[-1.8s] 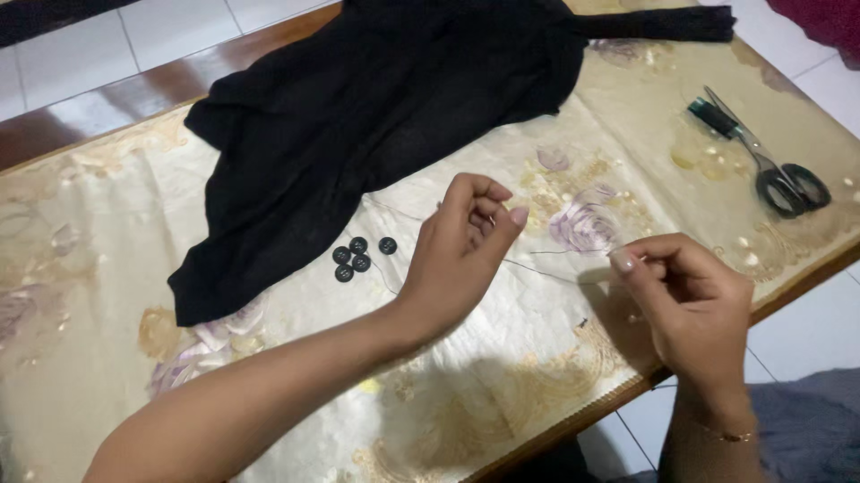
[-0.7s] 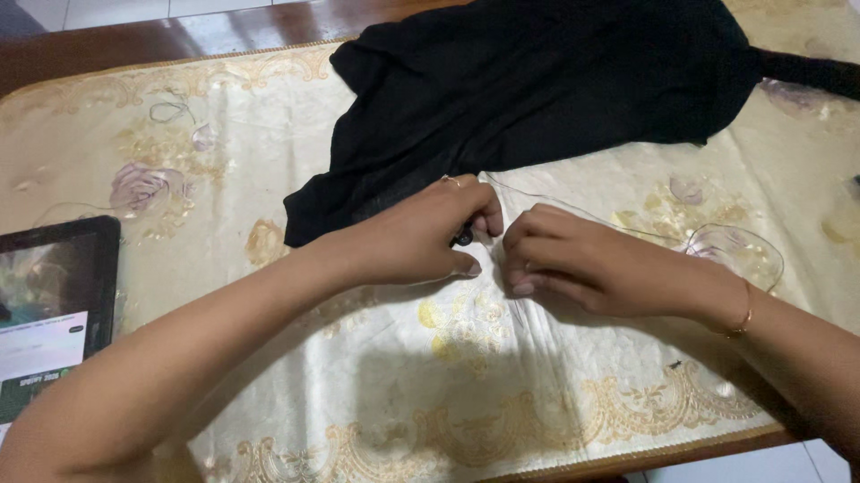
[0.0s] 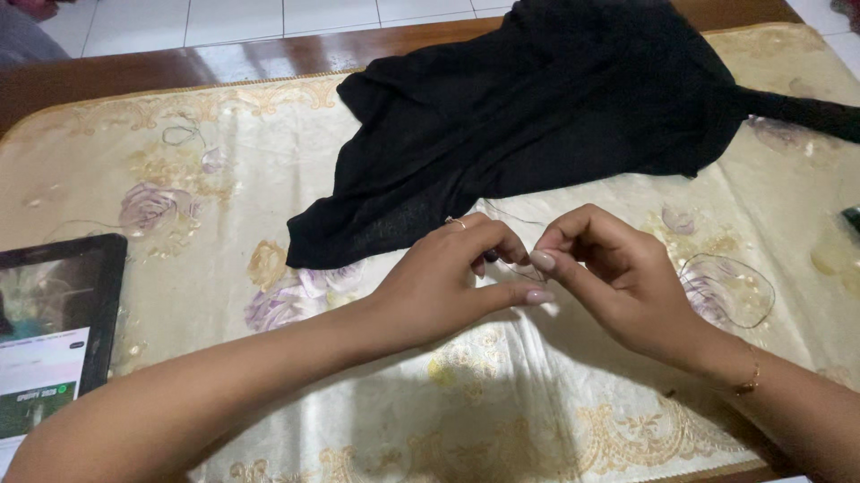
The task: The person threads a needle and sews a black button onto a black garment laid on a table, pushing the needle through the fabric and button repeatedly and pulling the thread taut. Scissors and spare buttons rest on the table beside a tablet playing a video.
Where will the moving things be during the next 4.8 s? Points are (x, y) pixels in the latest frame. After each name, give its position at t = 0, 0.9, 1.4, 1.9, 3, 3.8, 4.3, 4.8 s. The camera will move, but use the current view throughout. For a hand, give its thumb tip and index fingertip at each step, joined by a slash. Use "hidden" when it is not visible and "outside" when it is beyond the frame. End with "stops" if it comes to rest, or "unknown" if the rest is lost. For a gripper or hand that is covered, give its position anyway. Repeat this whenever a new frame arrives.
black garment: (531, 118) (531, 118) (531, 118) (562, 122) (618, 106) (625, 129) (620, 116) (617, 119)
sewing needle with thread: (529, 260) (595, 257) (537, 278) (673, 151) outside (671, 176) (545, 216) (566, 197)
black button: (502, 256) (502, 256) (502, 256) (502, 256) (502, 256) (502, 256) (523, 258) (546, 234)
left hand: (545, 308)/(520, 268) (508, 285)/(503, 286) (531, 292)/(524, 288) (490, 245)/(479, 218) (650, 184)/(641, 173) (488, 194)/(476, 209) (478, 167)/(476, 148) (454, 225)/(435, 179)
right hand: (547, 262)/(542, 250) (575, 280)/(576, 278) (559, 310)/(543, 274) (727, 160)/(726, 153) outside unknown

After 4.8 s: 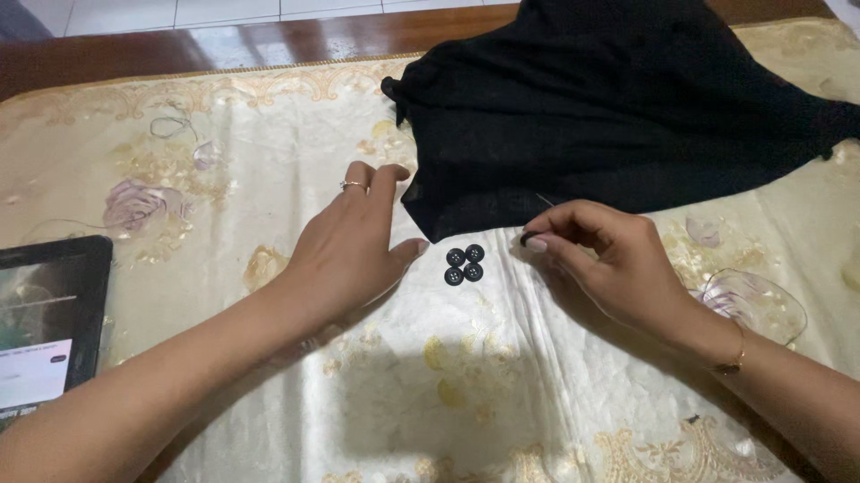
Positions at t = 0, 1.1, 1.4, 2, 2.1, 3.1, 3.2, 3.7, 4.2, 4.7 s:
black garment: (605, 118) (618, 115) (611, 116) (628, 117) (628, 116) (636, 125) (646, 141) (674, 200) (666, 150) (662, 162)
sewing needle with thread: (547, 203) (570, 161) (575, 161) (595, 152) (593, 153) (588, 229) (582, 258) (588, 310) (801, 173) (693, 220)
black button: (528, 239) (555, 195) (562, 198) (573, 188) (574, 188) (566, 268) (564, 296) (561, 340) (732, 186) (645, 240)
left hand: (423, 231)/(403, 180) (468, 176)/(460, 156) (521, 237)/(511, 207) (492, 176)/(503, 174) (487, 179)/(505, 182) (527, 266)/(531, 240) (521, 278)/(515, 254) (548, 389)/(556, 367) (533, 311)/(525, 289) (395, 284)/(405, 257)
right hand: (536, 246)/(530, 234) (557, 203)/(553, 197) (570, 207)/(566, 200) (585, 198)/(581, 192) (585, 199)/(580, 192) (586, 283)/(580, 269) (586, 311)/(576, 300) (601, 365)/(590, 349) (748, 212)/(756, 209) (672, 273)/(673, 257)

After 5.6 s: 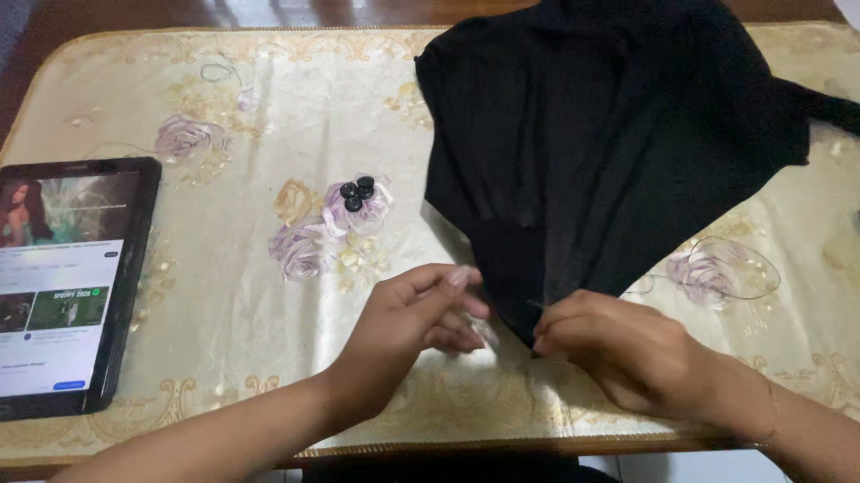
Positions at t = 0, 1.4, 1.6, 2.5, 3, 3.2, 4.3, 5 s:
black garment: (611, 148) (592, 143) (586, 136) (594, 106) (594, 106) (592, 111) (586, 107) (585, 113)
sewing needle with thread: (546, 298) (568, 236) (559, 230) (604, 177) (606, 182) (614, 181) (515, 185) (525, 178)
black button: hidden (554, 283) (543, 273) (561, 199) (563, 204) (565, 207) (492, 219) (506, 215)
left hand: (465, 279)/(476, 296) (490, 247)/(511, 266) (495, 256)/(497, 239) (480, 201)/(432, 169) (469, 197)/(454, 169) (470, 207)/(459, 160) (478, 210)/(476, 168) (472, 212)/(470, 177)
right hand: (552, 351)/(546, 331) (567, 293)/(559, 276) (559, 283)/(551, 268) (569, 203)/(564, 195) (569, 209)/(560, 202) (573, 210)/(569, 201) (509, 224)/(504, 208) (512, 226)/(517, 210)

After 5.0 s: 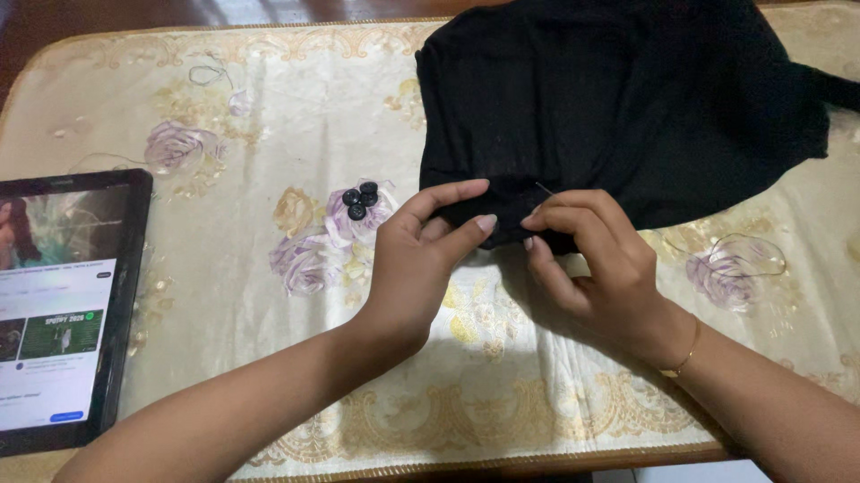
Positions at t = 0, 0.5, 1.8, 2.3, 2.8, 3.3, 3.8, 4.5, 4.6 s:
black garment: (611, 118) (614, 113) (615, 119) (628, 123) (624, 119) (623, 118) (622, 118) (614, 124) (614, 124)
sewing needle with thread: (546, 189) (556, 193) (556, 214) (550, 220) (565, 217) (565, 213) (575, 202) (552, 225) (549, 231)
black button: (525, 229) (538, 225) (526, 232) (523, 238) (534, 232) (534, 232) (542, 220) (526, 237) (524, 238)
left hand: (489, 226)/(485, 187) (489, 228)/(481, 187) (463, 204)/(465, 169) (523, 254)/(529, 288) (501, 242)/(492, 246) (510, 239)/(526, 265) (477, 221)/(454, 227) (504, 218)/(517, 243) (506, 226)/(510, 244)
right hand: (532, 240)/(538, 224) (547, 232)/(545, 219) (554, 260)/(546, 230) (551, 266)/(548, 236) (556, 261)/(558, 228) (557, 256)/(561, 230) (559, 246)/(566, 221) (546, 265)/(547, 235) (544, 264)/(542, 236)

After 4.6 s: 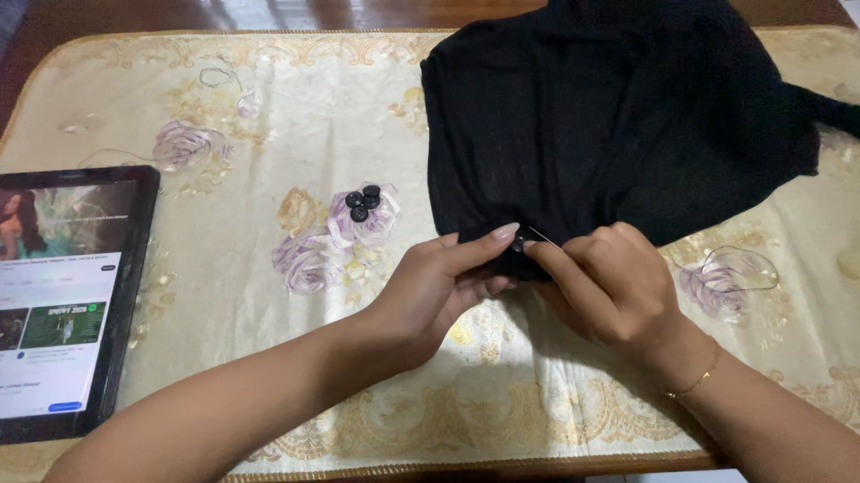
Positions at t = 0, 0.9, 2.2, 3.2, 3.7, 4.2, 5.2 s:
black garment: (607, 134) (603, 131) (610, 136) (625, 141) (606, 131) (600, 129) (598, 134)
sewing needle with thread: (543, 236) (558, 229) (492, 310) (495, 283) (515, 267) (515, 259) (508, 249)
black button: (519, 243) (511, 226) (492, 200) (518, 238) (515, 244) (512, 243) (507, 249)
left hand: (501, 231)/(505, 248) (500, 231)/(506, 234) (479, 199)/(487, 206) (502, 239)/(508, 260) (499, 244)/(495, 261) (496, 242)/(504, 259) (493, 248)/(504, 256)
right hand: (538, 269)/(536, 240) (559, 249)/(549, 235) (523, 311)/(513, 304) (511, 290)/(501, 297) (519, 281)/(510, 289) (524, 278)/(513, 281) (523, 256)/(523, 245)

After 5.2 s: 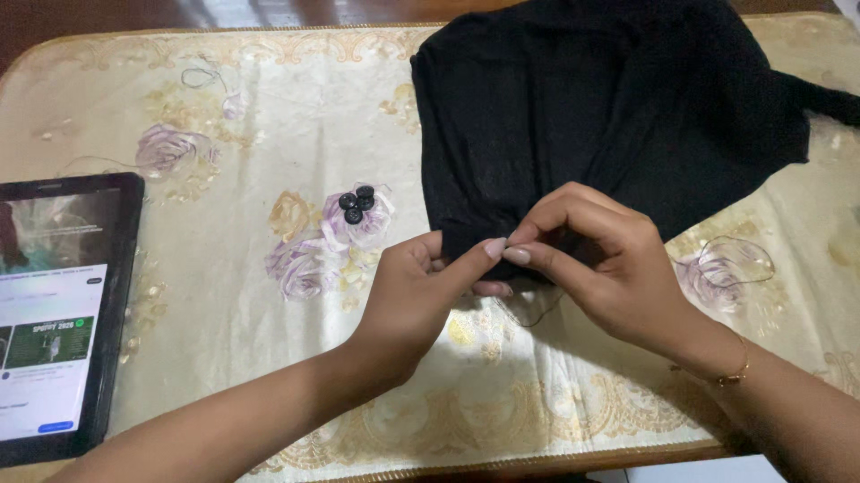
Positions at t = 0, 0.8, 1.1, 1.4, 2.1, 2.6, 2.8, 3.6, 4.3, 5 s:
sewing needle with thread: (509, 247) (560, 224) (562, 214) (557, 219) (544, 229) (582, 213) (603, 204) (686, 170) (569, 186) (519, 240)
right hand: (524, 254)/(524, 242) (551, 244)/(547, 212) (576, 222)/(568, 222) (747, 100)/(734, 82) (548, 237)/(540, 233) (708, 91)/(704, 66) (618, 179)/(611, 148) (708, 169)/(700, 160) (584, 184)/(561, 183) (560, 242)/(540, 227)

